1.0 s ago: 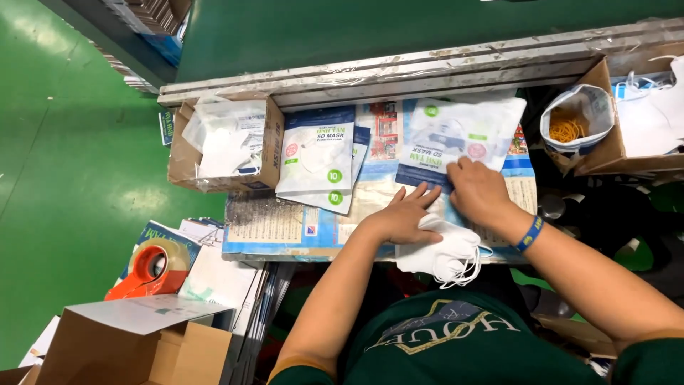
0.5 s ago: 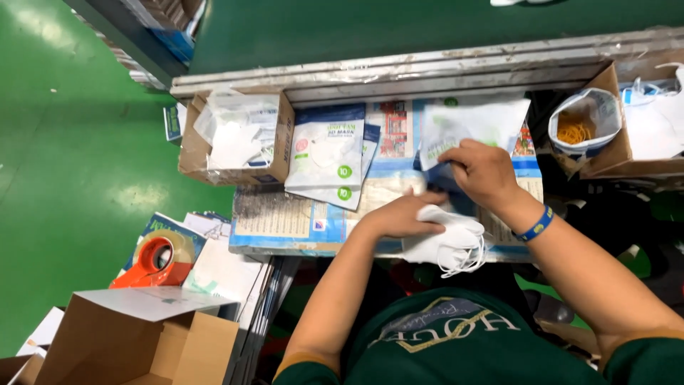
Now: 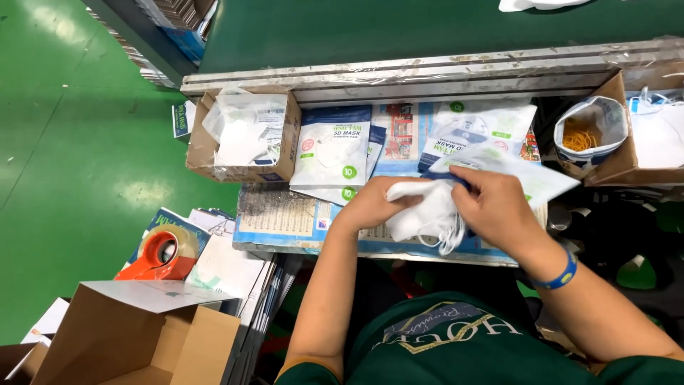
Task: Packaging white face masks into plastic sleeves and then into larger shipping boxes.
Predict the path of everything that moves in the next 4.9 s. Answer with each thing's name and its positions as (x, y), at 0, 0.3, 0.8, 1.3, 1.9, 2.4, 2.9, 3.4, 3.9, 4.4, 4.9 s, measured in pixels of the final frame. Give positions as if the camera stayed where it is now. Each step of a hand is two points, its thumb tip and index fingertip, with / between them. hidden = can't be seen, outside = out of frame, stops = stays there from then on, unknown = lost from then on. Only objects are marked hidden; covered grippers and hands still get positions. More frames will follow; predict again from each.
stack of white face masks: (425, 214) (406, 208) hidden hidden hidden hidden hidden hidden hidden hidden hidden
white and navy plastic mask sleeve: (508, 176) (484, 201) (453, 250) (455, 284) (450, 274) (369, 194) (335, 149) (329, 145) (327, 131) stops
left hand: (421, 205)/(433, 186) (417, 197)/(419, 193) (447, 261)/(462, 247) (445, 282)/(446, 269) (432, 260)/(428, 256) (360, 150)/(350, 130) (336, 197)/(335, 149) (328, 185)/(322, 146) (352, 202)/(342, 170) (387, 208)/(386, 191) (403, 7)/(366, 8)
right hand: (457, 190)/(453, 171) (426, 218)/(427, 185) (426, 304)/(404, 280) (454, 279)/(445, 263) (453, 258)/(448, 254) (395, 152)/(393, 151) (380, 158)/(376, 168) (367, 139)/(362, 139) (433, 97)/(436, 76) (462, 24)/(486, 9) (417, 18)/(420, 14)

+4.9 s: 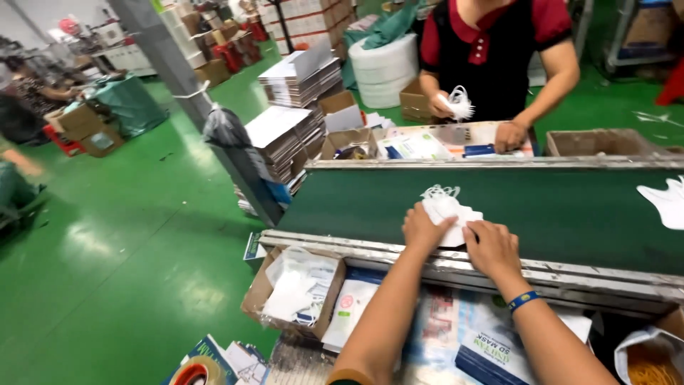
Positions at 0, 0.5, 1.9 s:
stack of white face masks: (449, 216) (462, 372) outside
left hand: (452, 217)/(421, 209) (463, 380)/(412, 296) outside
right hand: (464, 229)/(468, 224) (505, 377)/(492, 350) outside

